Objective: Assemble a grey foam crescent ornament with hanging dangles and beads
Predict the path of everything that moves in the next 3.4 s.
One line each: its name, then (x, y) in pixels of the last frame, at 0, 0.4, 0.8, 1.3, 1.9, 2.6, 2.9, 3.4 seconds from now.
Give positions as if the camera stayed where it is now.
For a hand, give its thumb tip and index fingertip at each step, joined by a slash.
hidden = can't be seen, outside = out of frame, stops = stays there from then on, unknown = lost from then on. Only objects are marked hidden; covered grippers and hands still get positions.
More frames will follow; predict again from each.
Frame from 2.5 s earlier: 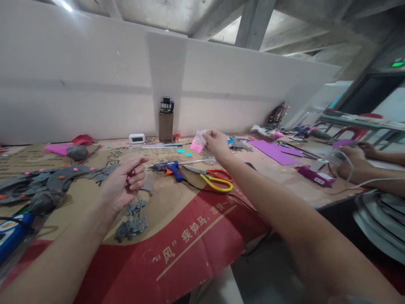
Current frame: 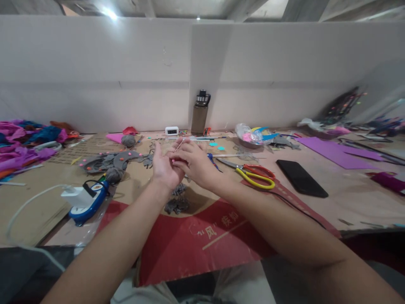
blue hot glue gun: (211, 158) (211, 158) (211, 158) (211, 158) (211, 158) (212, 148) (221, 131) (219, 148)
small pink bead: hidden hidden hidden (185, 148) (184, 154) (180, 151) (168, 143) (174, 147)
left hand: (158, 140)/(181, 136) (182, 146)/(188, 151) (200, 156)/(198, 156) (189, 149)/(185, 148) (187, 156)/(183, 155) (182, 152)/(178, 151) (170, 144)/(166, 144) (177, 149)/(172, 149)
right hand: (174, 161)/(170, 160) (188, 152)/(186, 153) (199, 154)/(196, 154) (198, 168)/(194, 167) (204, 165)/(199, 166) (215, 162)/(214, 159) (219, 145)/(219, 142) (220, 162)/(218, 156)

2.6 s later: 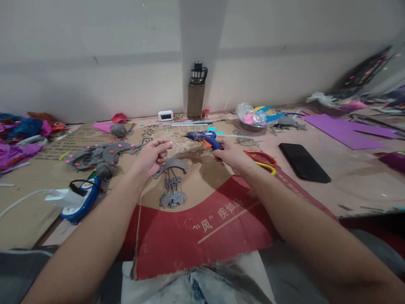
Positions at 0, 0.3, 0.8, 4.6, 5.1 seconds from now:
blue hot glue gun: (206, 138) (217, 119) (215, 140) hidden (209, 155)
small pink bead: (170, 144) (156, 135) (164, 140) (181, 156) (181, 156)
left hand: (173, 145)/(169, 144) (159, 137)/(154, 136) (167, 141)/(162, 141) (184, 156)/(180, 157) (185, 156)/(181, 157)
right hand: (210, 152)/(210, 149) (214, 134)/(215, 131) (216, 153)/(213, 146) unknown

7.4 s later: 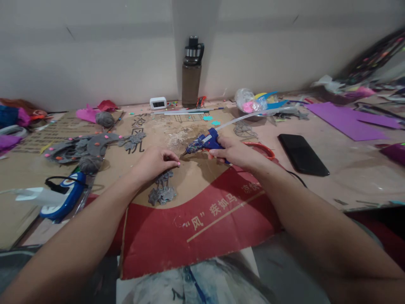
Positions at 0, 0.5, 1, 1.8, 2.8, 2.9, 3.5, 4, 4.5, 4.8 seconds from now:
blue hot glue gun: (205, 142) (206, 141) (206, 140) (207, 135) (205, 139) (205, 139) (205, 137) (198, 144) stops
left hand: (180, 164)/(179, 164) (178, 164)/(180, 165) (178, 164)/(178, 164) (173, 152)/(168, 159) (181, 164)/(179, 166) (182, 165)/(178, 166) unknown
right hand: (208, 152)/(210, 150) (209, 151)/(210, 150) (209, 150)/(210, 150) (209, 147)/(211, 147) (207, 150)/(207, 147) (206, 150)/(207, 147) (206, 149)/(207, 148) (200, 154)/(200, 149) (199, 153)/(199, 148) (197, 153)/(195, 146)

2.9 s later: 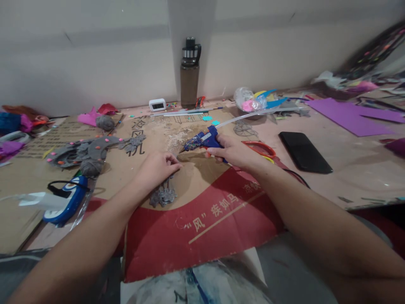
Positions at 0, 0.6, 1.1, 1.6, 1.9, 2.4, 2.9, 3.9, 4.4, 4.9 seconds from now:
blue hot glue gun: (204, 139) (205, 137) (197, 144) (197, 145) (197, 145) (196, 146) (196, 147) (199, 145) stops
small pink bead: hidden hidden hidden (160, 137) (163, 144) (164, 146) (164, 146) (167, 149) (168, 151) (169, 152)
right hand: (206, 151)/(207, 147) (206, 149)/(207, 148) (200, 154)/(200, 150) (199, 154)/(199, 149) (197, 154)/(195, 147) (196, 154)/(195, 147) (197, 155)/(197, 149) (200, 155)/(200, 157) (200, 155)/(201, 156) (202, 154)/(200, 146)

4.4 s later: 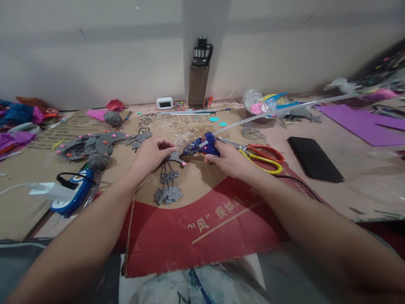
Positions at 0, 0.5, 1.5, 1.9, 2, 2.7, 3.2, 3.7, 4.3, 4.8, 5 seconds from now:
blue hot glue gun: (204, 145) (206, 143) (213, 138) (213, 137) (213, 137) (213, 136) (213, 136) (217, 129) (232, 116) (208, 123) (204, 125)
small pink bead: (174, 149) (175, 150) (178, 155) stops
left hand: (176, 148)/(175, 149) (176, 150)/(175, 151) (178, 154)/(181, 154) (179, 155)/(180, 157) (179, 156)/(180, 157) (178, 151)/(176, 152) (179, 153)/(175, 151) (173, 143)/(170, 147) (166, 140)/(163, 145) (161, 147)/(157, 154) (159, 157)/(159, 157)
right hand: (206, 155)/(207, 156) (209, 154)/(207, 146) (213, 148)/(214, 149) (213, 148)/(215, 149) (213, 147)/(215, 149) (213, 147)/(215, 148) (213, 147)/(215, 148) (216, 141)/(218, 139) (227, 128)/(228, 126) (205, 131)/(207, 132) (202, 132)/(205, 134)

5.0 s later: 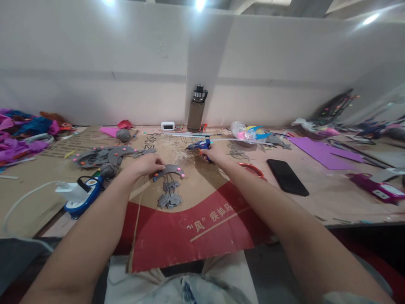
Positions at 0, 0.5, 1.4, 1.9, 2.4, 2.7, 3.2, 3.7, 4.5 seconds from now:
blue hot glue gun: (202, 145) (198, 151) (200, 154) stops
grey foam crescent ornament with dangles: (170, 185) (171, 185) (163, 170) (148, 156) (123, 141) (107, 133) (90, 151) hidden hidden
left hand: (164, 169)/(163, 169) (169, 168)/(166, 170) (160, 142)/(157, 148) (138, 130)/(138, 135) unknown
right hand: (200, 151)/(202, 153) (198, 153)/(198, 152) (189, 167)/(186, 167) (186, 179)/(183, 179) (187, 183)/(184, 183) (187, 182)/(184, 183) (187, 183)/(184, 183) (188, 183)/(184, 183) (191, 169)/(185, 171)

